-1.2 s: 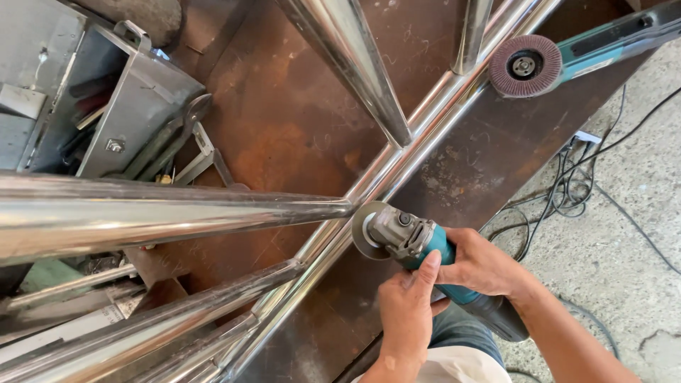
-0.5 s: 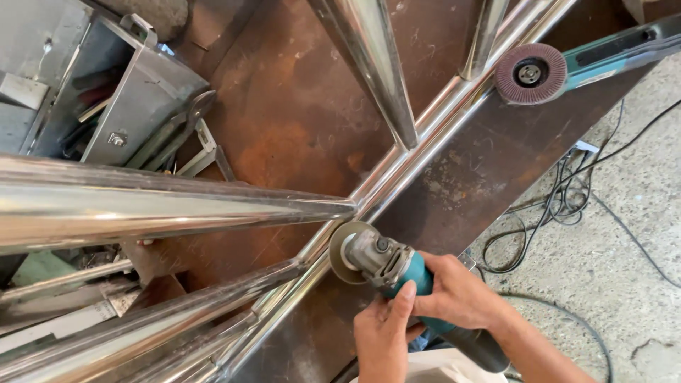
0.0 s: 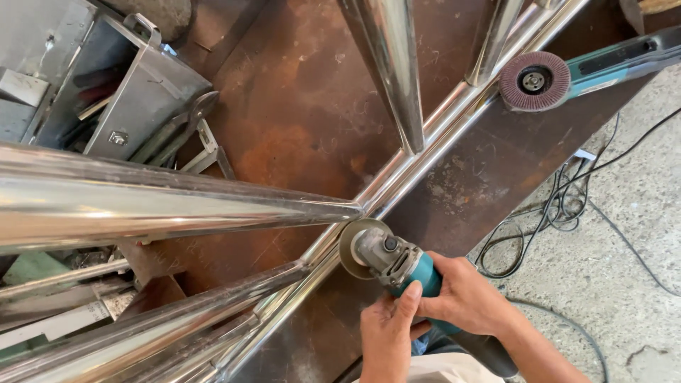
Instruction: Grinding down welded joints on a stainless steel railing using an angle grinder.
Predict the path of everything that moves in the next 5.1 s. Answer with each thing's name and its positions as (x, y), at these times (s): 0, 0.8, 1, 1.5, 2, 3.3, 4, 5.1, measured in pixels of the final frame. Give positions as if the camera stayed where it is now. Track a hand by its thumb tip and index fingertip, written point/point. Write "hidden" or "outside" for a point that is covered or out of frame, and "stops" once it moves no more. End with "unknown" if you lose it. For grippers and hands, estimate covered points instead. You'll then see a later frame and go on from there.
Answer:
teal angle grinder with thin grey disc: (422, 281) (439, 234) (441, 243) (425, 286) (422, 286) (444, 263) (438, 271) (496, 309)
left hand: (413, 289)/(421, 293) (428, 250)/(451, 244) (429, 258)/(452, 257) (411, 288)/(425, 295) (413, 296)/(410, 301) (442, 265)/(444, 281) (441, 276)/(440, 296) (385, 211)/(372, 199)
right hand: (412, 305)/(412, 284) (439, 272)/(468, 245) (440, 279)/(466, 258) (411, 306)/(416, 291) (416, 303)/(413, 282) (436, 278)/(423, 258) (436, 288)/(423, 274) (495, 308)/(480, 302)

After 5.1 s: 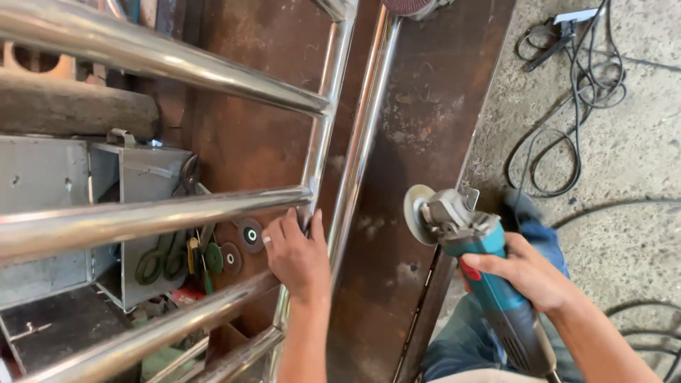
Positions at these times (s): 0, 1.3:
teal angle grinder with thin grey disc: (481, 261) (394, 264)
left hand: (317, 214)/(296, 212) (383, 282)/(377, 273)
right hand: (474, 261)/(465, 258) (386, 271)/(380, 266)

